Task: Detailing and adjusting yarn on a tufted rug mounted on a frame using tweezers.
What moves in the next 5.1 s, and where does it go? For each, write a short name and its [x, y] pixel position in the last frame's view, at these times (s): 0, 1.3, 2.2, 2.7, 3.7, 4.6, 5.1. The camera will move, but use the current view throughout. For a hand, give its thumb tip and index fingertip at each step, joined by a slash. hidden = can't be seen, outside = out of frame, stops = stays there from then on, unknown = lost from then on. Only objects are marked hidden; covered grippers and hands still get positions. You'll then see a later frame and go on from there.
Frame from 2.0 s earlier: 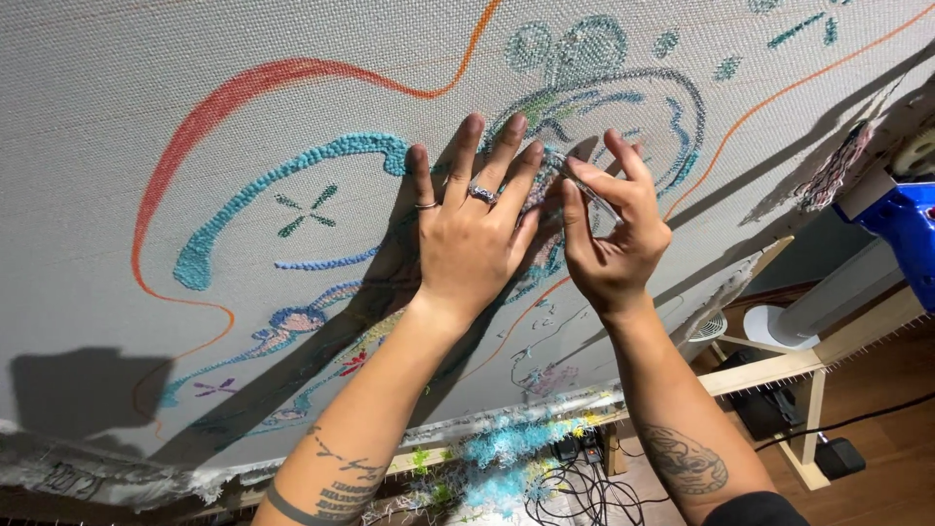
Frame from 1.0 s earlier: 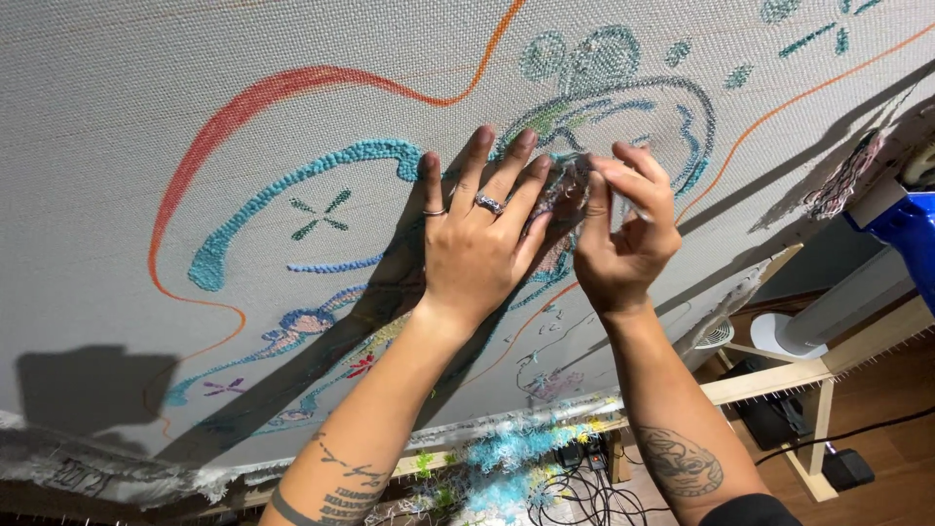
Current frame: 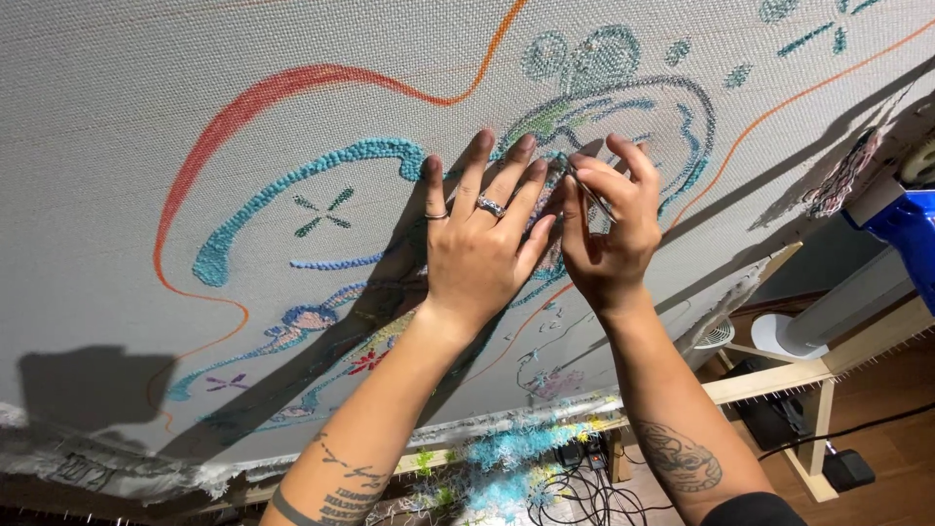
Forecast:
metal tweezers: [590, 194] [596, 195] [657, 177] [609, 195] [585, 190] [596, 192] [586, 184]
left hand: [553, 214]/[543, 162] [551, 211]/[540, 164] [570, 152]/[567, 152] [562, 177]/[545, 157] [544, 172]/[545, 134] [548, 178]/[548, 135] [547, 182]/[546, 135]
right hand: [567, 182]/[581, 171] [576, 186]/[589, 174] [631, 173]/[651, 169] [585, 183]/[597, 174] [561, 183]/[568, 170] [574, 179]/[585, 170] [560, 180]/[573, 164]

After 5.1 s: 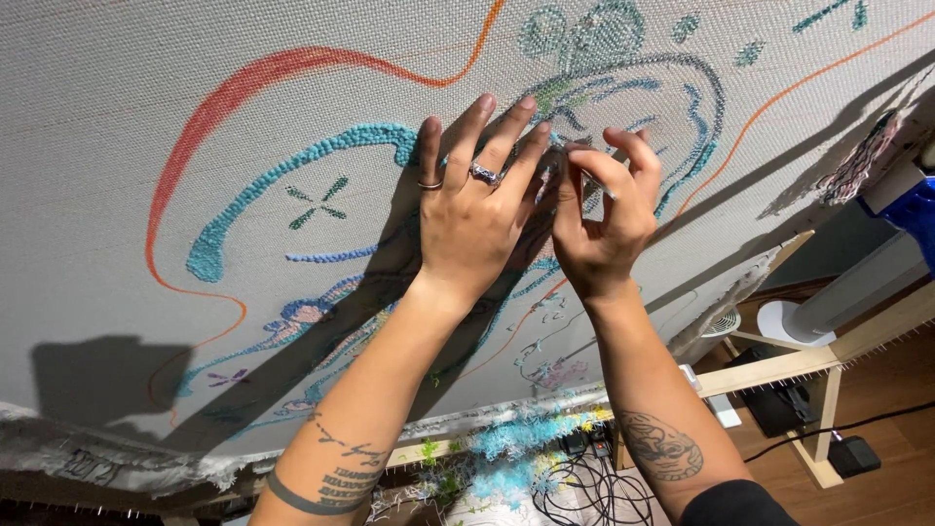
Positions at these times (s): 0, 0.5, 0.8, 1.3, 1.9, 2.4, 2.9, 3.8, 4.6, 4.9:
metal tweezers: [587, 174] [594, 177] [622, 172] [588, 176] [588, 173] [592, 175] [630, 180] [591, 166] [597, 166] [602, 171]
right hand: [560, 171]/[574, 154] [568, 173]/[579, 159] [599, 164]/[609, 155] [563, 169]/[575, 157] [560, 170]/[576, 154] [567, 165]/[577, 155] [605, 165]/[616, 156] [569, 164]/[570, 149] [575, 179]/[574, 152] [574, 170]/[583, 149]

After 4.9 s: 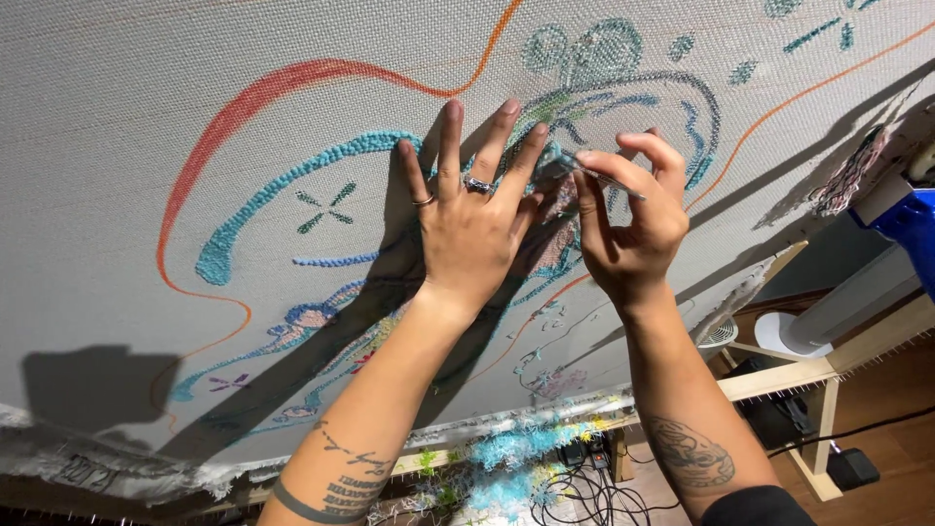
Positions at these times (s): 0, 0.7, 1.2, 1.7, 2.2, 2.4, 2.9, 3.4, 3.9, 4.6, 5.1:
metal tweezers: [605, 178] [617, 176] [604, 170] [585, 169] [616, 194] [584, 171] [607, 185] [582, 172] [600, 178] [595, 176] [598, 195]
right hand: [577, 177]/[587, 157] [585, 177]/[594, 161] [584, 179]/[584, 155] [569, 175]/[572, 153] [576, 194]/[586, 180] [567, 172]/[573, 150] [579, 202]/[575, 177] [567, 169]/[569, 153] [576, 177]/[583, 155] [574, 172]/[580, 154] [573, 197]/[571, 180]

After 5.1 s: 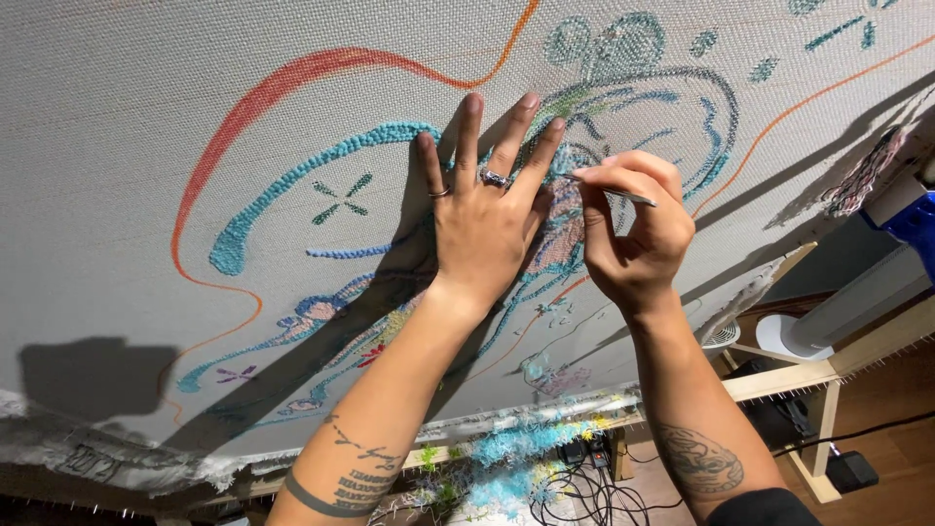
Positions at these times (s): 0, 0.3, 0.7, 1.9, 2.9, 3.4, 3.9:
metal tweezers: [612, 190] [600, 166] [616, 190] [597, 171] [617, 202] [607, 188] [602, 176]
right hand: [587, 192]/[586, 175] [580, 171]/[587, 149] [585, 193]/[589, 177] [583, 175]/[581, 155] [583, 195]/[589, 181] [577, 189]/[580, 172] [579, 179]/[583, 161]

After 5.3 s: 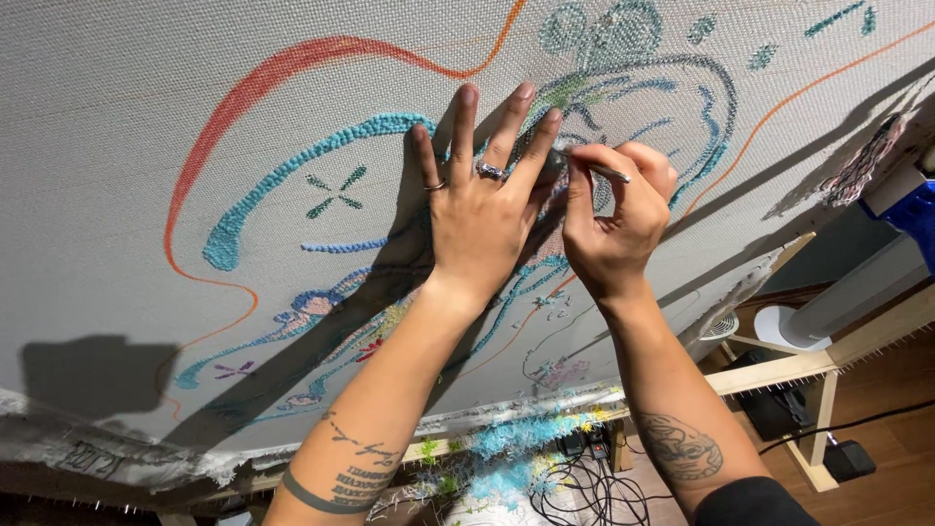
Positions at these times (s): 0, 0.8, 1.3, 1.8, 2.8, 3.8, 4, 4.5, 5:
metal tweezers: [596, 167] [595, 168] [592, 170] [635, 175] [595, 165] [615, 185] [598, 168] [620, 182] [590, 170]
left hand: [559, 171]/[558, 112] [558, 173]/[560, 112] [565, 173]/[559, 112] [542, 182]/[557, 113] [557, 176]/[560, 113] [546, 182]/[559, 114] [555, 177]/[559, 116] [558, 185]/[561, 119] [547, 180]/[562, 120]
right hand: [571, 170]/[575, 153] [576, 174]/[582, 151] [570, 169]/[577, 150] [607, 161]/[616, 144] [569, 162]/[575, 147] [580, 183]/[586, 167] [571, 167]/[578, 150] [593, 173]/[597, 158] [567, 168]/[575, 146]

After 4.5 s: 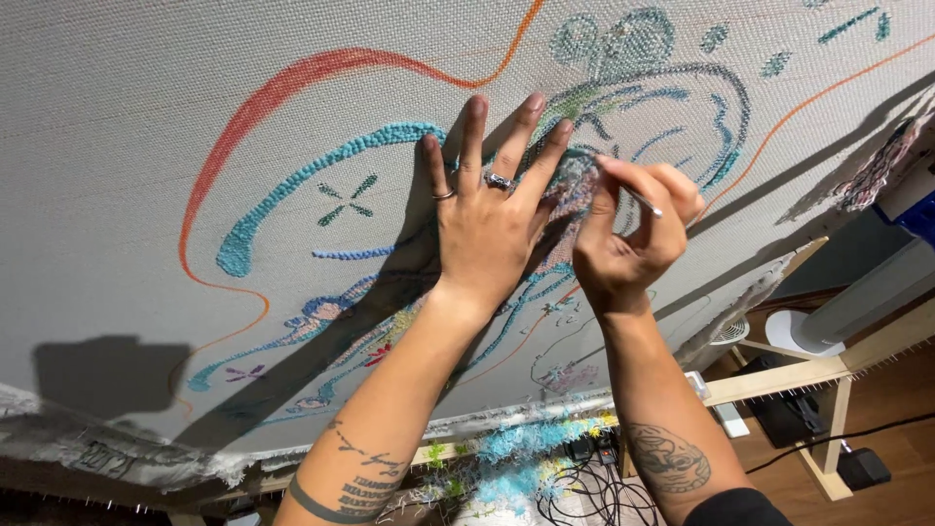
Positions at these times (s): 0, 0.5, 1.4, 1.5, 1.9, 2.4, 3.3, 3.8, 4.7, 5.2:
metal tweezers: [628, 187] [597, 175] [677, 170] [672, 174] [650, 205] [622, 199] [628, 193] [620, 196] stops
left hand: [565, 189]/[568, 124] [554, 185]/[569, 125] [580, 149]/[572, 151] [584, 153]/[569, 155] [593, 225]/[566, 240] [571, 228]/[576, 203] [601, 251]/[581, 226] [611, 253]/[583, 230] [594, 260]/[575, 230] [594, 264]/[580, 224]
right hand: [600, 179]/[605, 164] [575, 173]/[583, 152] [644, 164]/[662, 152] [642, 162]/[657, 154] [619, 191]/[631, 184] [596, 182]/[603, 178] [597, 179]/[603, 183] [591, 176]/[603, 181] [593, 165]/[597, 176] [591, 175]/[600, 179]

